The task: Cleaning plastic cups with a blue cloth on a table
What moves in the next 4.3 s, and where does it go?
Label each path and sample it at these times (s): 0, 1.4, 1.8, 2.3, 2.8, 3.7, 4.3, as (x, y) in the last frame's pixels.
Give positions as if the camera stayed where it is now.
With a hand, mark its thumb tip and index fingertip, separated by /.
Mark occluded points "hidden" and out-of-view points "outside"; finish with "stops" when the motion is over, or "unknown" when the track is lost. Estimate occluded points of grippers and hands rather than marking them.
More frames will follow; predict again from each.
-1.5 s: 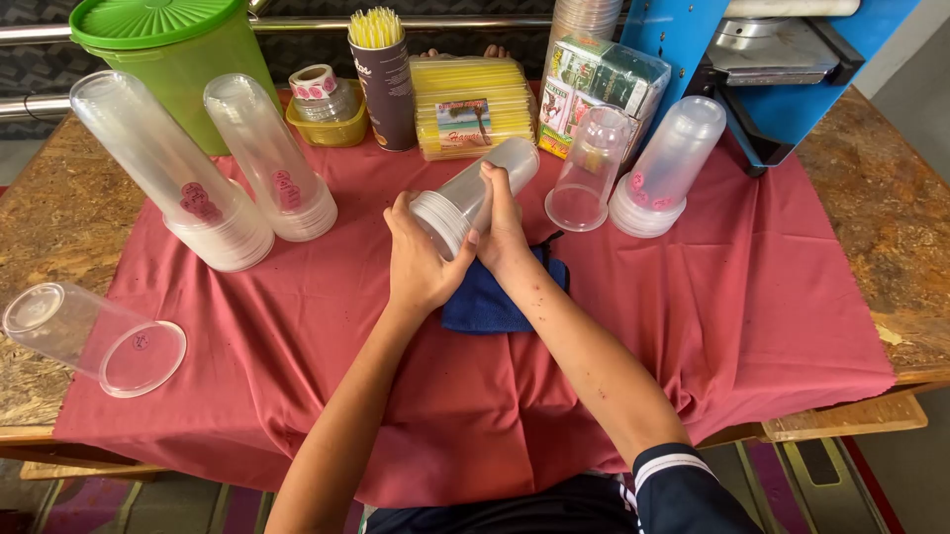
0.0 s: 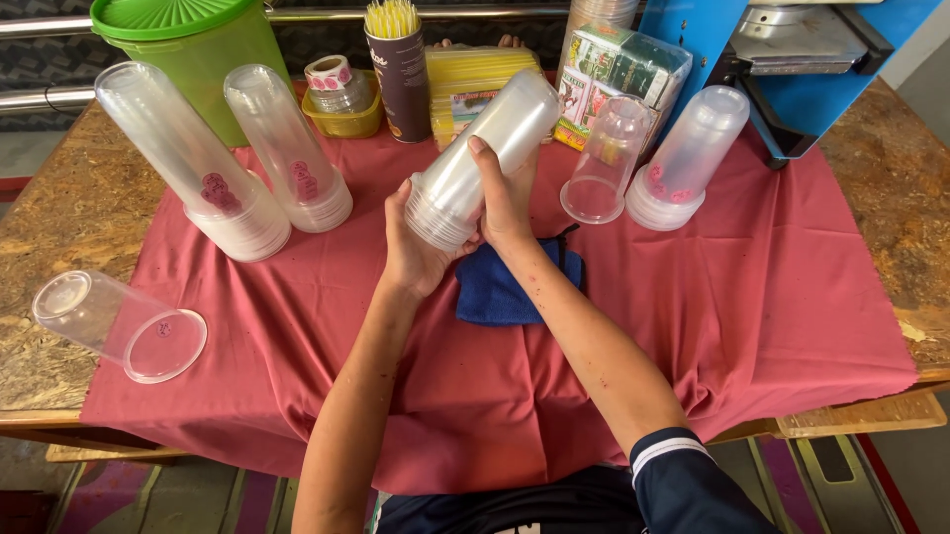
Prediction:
stack of clear plastic cups: (478, 163) (498, 170) (498, 173) (492, 175) (489, 189) (426, 157) (417, 152)
clear plastic cup with pink sticker: hidden hidden hidden hidden (526, 126) (534, 159) (477, 216)
left hand: (403, 178)/(459, 184) (451, 206)/(437, 177) (462, 200)/(435, 181) (491, 227)/(431, 173) (485, 242)/(469, 200) (429, 196)/(362, 181) (370, 191)/(408, 177)
right hand: (460, 137)/(508, 111) (502, 138)/(537, 118) (505, 132)/(523, 125) (506, 133)/(507, 142) (536, 90)/(526, 104) (501, 177)/(554, 127) (531, 166)/(472, 188)

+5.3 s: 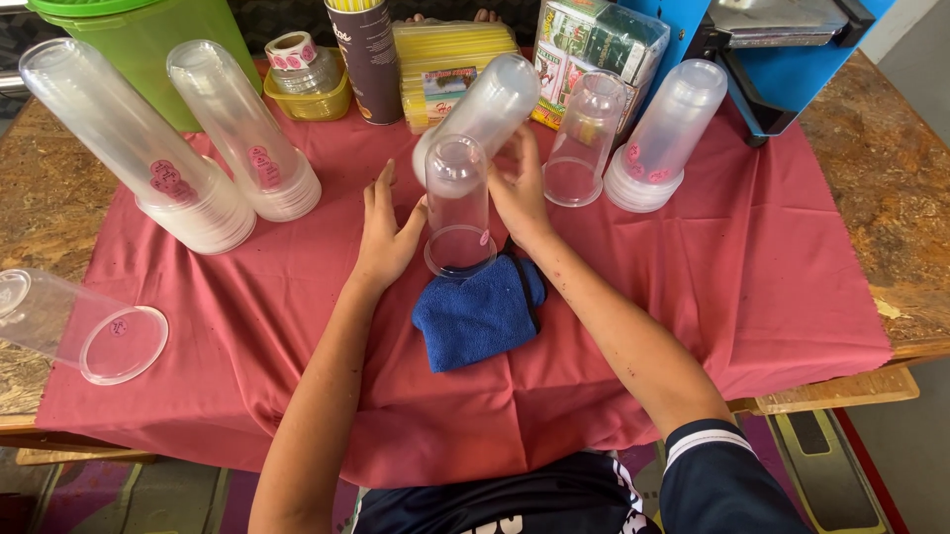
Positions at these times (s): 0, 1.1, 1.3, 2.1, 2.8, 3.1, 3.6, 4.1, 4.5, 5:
stack of clear plastic cups: (479, 116) (505, 100) stops
clear plastic cup with pink sticker: (457, 208) (452, 206) (453, 206) (441, 168) (407, 182) (412, 186) (410, 184) (411, 183) (409, 186) (415, 191)
blue cloth: (477, 313) (477, 313) (477, 313) (477, 313) (477, 313) (477, 313) (477, 313) (482, 319) (479, 217) (466, 187)
left hand: (427, 204)/(391, 160) (414, 187)/(397, 160) (416, 197)/(423, 173) (435, 208)/(420, 157) (417, 180)/(394, 155) (429, 190)/(394, 159) (425, 188)/(394, 160) (428, 192)/(386, 160) (423, 188)/(389, 167) (429, 193)/(401, 172)
right hand: (473, 150)/(505, 116) (476, 167)/(462, 159) (481, 165)/(471, 149) (486, 153)/(474, 160) (439, 200)/(438, 170) (442, 204)/(433, 218) (442, 202)/(435, 225) (450, 330)/(443, 288) (463, 190)/(472, 144) (459, 188)/(456, 144)

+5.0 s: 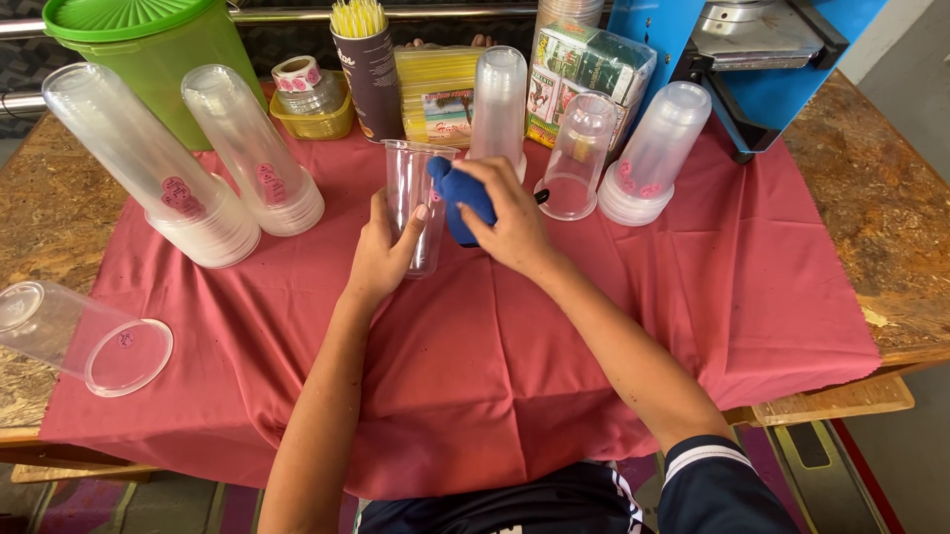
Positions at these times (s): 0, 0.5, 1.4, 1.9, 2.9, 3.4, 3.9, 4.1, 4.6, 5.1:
clear plastic cup with pink sticker: (416, 205) (412, 205) (410, 202) (408, 200) (412, 200) (408, 198) (410, 198) (418, 203) (424, 206) (430, 217)
blue cloth: (465, 200) (449, 207) (449, 211) (442, 215) (438, 215) (436, 220) (429, 264) (434, 272) (445, 260) (466, 195)
left hand: (430, 207)/(402, 187) (425, 208)/(400, 188) (432, 219)/(396, 183) (427, 216)/(396, 183) (422, 205)/(401, 194) (400, 198)/(397, 192) (382, 189)/(394, 182) (393, 197)/(404, 191) (405, 199)/(415, 199) (424, 208)/(427, 211)
right hand: (458, 202)/(455, 160) (435, 226)/(434, 182) (437, 225)/(435, 184) (429, 242)/(430, 185) (429, 244)/(434, 183) (432, 245)/(425, 192) (437, 262)/(411, 257) (438, 264)/(420, 269) (451, 251)/(433, 257) (467, 210)/(469, 181)

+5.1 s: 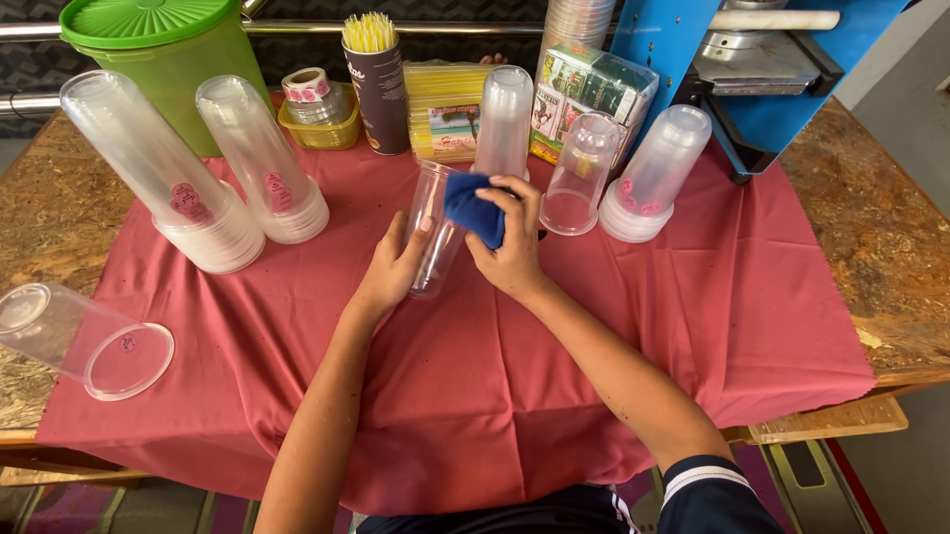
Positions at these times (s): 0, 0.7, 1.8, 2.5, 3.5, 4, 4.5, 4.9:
clear plastic cup with pink sticker: (438, 228) (436, 223) (414, 208) (389, 196) (427, 207) (387, 188) stops
blue cloth: (473, 208) (456, 220) (432, 255) (427, 258) (458, 219) (425, 238) (431, 262) (434, 274)
left hand: (433, 220)/(434, 222) (430, 218)/(427, 219) (406, 206)/(409, 206) (374, 197)/(392, 193) (398, 202)/(403, 199) (356, 204)/(398, 201) (368, 194)/(382, 190) (364, 195)/(362, 192)
right hand: (474, 223)/(478, 195) (455, 239)/(457, 206) (430, 276)/(426, 238) (430, 275)/(422, 242) (454, 235)/(453, 201) (429, 265)/(412, 218) (448, 260)/(419, 252) (447, 263)/(421, 257)

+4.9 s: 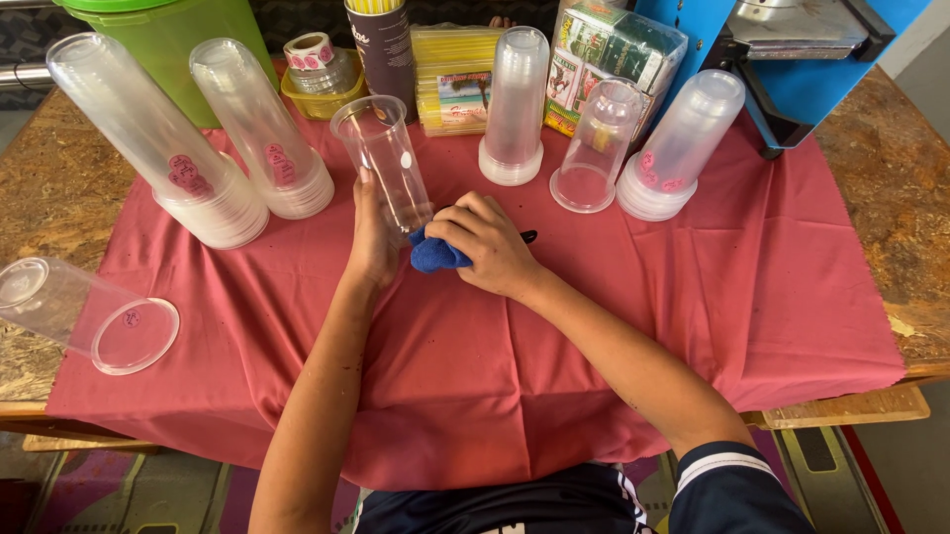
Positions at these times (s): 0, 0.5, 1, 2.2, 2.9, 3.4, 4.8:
clear plastic cup with pink sticker: (386, 165) (454, 199) (439, 221) (402, 183) (418, 191) (418, 181) (398, 192)
blue cloth: (438, 252) (487, 180) (452, 207) (422, 259) (529, 163) (471, 198) (476, 203)
left hand: (366, 169)/(365, 165) (435, 188)/(437, 155) (409, 191)/(422, 159) (361, 173)/(356, 154) (437, 212)/(399, 155) (437, 213)/(405, 150) (436, 195)/(431, 162)
right hand: (452, 241)/(425, 235) (498, 184)/(489, 161) (457, 221)/(439, 182) (421, 282)/(404, 240) (530, 153)/(547, 115) (461, 219)/(455, 183) (464, 203)/(465, 184)

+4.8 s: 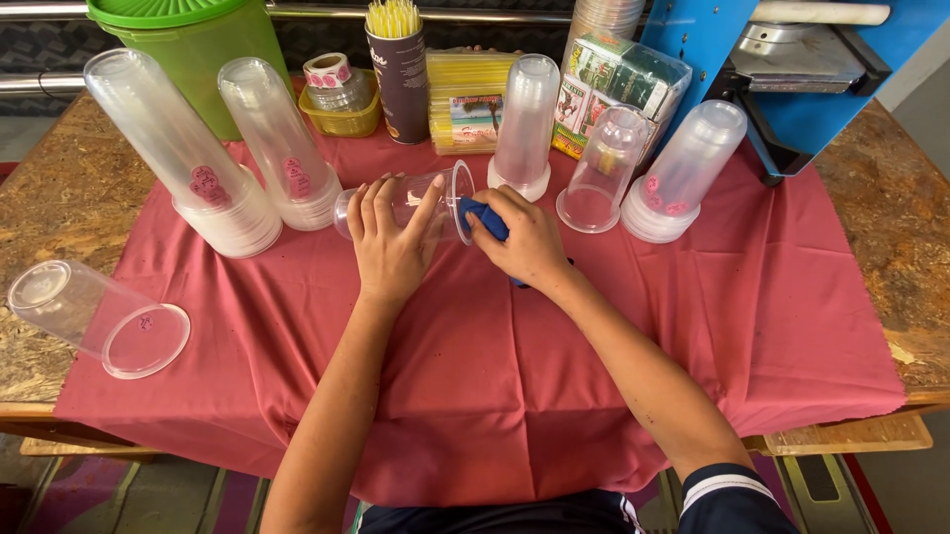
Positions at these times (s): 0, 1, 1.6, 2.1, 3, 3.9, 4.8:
clear plastic cup with pink sticker: (408, 208) (439, 227) (410, 193) (412, 191) (431, 224) (422, 208) (409, 215)
blue cloth: (482, 221) (523, 205) (482, 232) (474, 240) (499, 207) (502, 210) (477, 234)
left hand: (445, 212)/(442, 180) (471, 240)/(483, 208) (438, 208)/(396, 166) (434, 208)/(398, 163) (455, 246)/(468, 201) (447, 224)/(441, 174) (437, 234)/(438, 182)
right hand: (471, 220)/(472, 202) (518, 180)/(516, 186) (469, 223)/(473, 217) (461, 235)/(464, 226) (485, 202)/(495, 187) (488, 207)/(496, 194) (463, 244)/(464, 217)

